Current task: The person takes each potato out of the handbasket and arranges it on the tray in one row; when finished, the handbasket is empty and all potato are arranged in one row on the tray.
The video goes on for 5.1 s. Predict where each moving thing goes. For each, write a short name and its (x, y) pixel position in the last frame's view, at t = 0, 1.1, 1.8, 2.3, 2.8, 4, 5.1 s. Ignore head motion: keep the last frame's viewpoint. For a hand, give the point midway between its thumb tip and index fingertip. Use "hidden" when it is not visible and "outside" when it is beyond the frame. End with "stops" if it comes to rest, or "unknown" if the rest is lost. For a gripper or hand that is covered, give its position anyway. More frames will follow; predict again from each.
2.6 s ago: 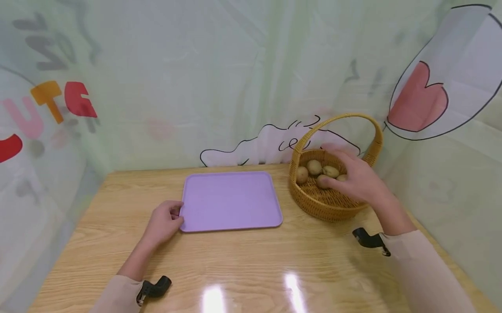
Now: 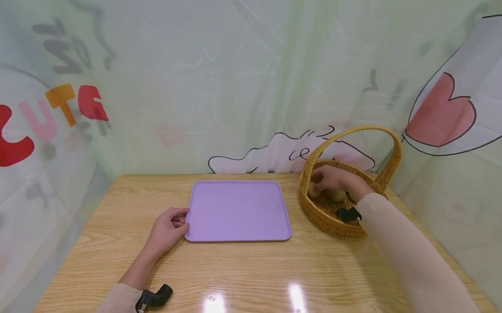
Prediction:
brown potato: (312, 189) (312, 191) (318, 185) (327, 182) (338, 191) (305, 203) (268, 187)
right hand: (321, 184) (318, 190) (326, 180) (337, 177) (348, 180) (313, 195) (280, 179)

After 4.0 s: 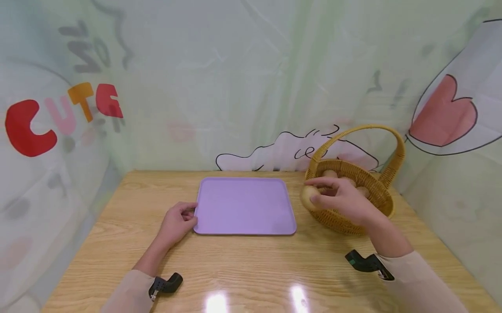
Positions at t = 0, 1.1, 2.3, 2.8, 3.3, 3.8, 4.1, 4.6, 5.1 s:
brown potato: (311, 197) (276, 183) (239, 181) (224, 184) (212, 184) stops
right hand: (319, 191) (286, 175) (249, 174) (234, 177) (222, 178) (220, 176) (223, 177) (234, 176) (248, 179)

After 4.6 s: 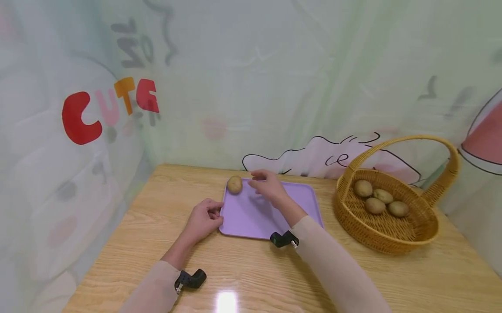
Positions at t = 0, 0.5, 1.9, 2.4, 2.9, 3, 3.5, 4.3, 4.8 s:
right hand: (261, 178) (275, 182) (344, 192) (371, 178) (381, 164) (381, 165) (377, 178) (361, 187) (360, 187)

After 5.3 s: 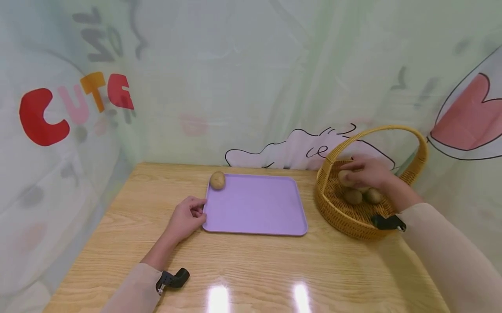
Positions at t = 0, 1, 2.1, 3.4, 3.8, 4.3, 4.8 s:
brown potato: (346, 177) (344, 194) (278, 184) (243, 180) (236, 180) (231, 181) (232, 181)
right hand: (354, 173) (353, 188) (287, 178) (253, 173) (246, 174) stops

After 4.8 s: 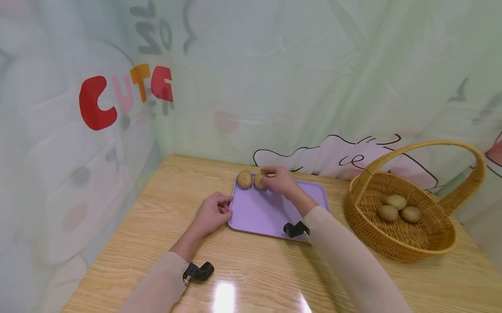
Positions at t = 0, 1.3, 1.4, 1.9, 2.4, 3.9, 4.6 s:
right hand: (273, 175) (298, 180) (301, 181) (326, 190) (355, 195) (405, 173) (406, 188)

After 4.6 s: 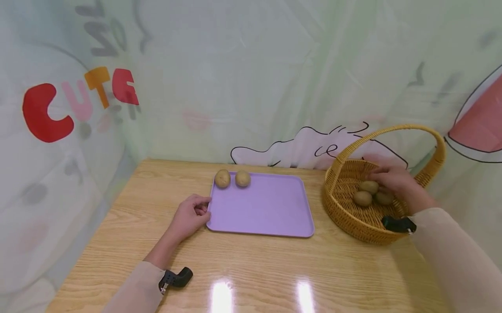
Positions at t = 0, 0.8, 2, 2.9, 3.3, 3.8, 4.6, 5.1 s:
pale yellowish potato: (369, 186) (357, 184) (366, 182) (356, 201) (341, 206) (310, 204) (281, 186) (270, 182)
right hand: (378, 175) (365, 179) (375, 175) (366, 194) (351, 198) (322, 195) (295, 180) (284, 176)

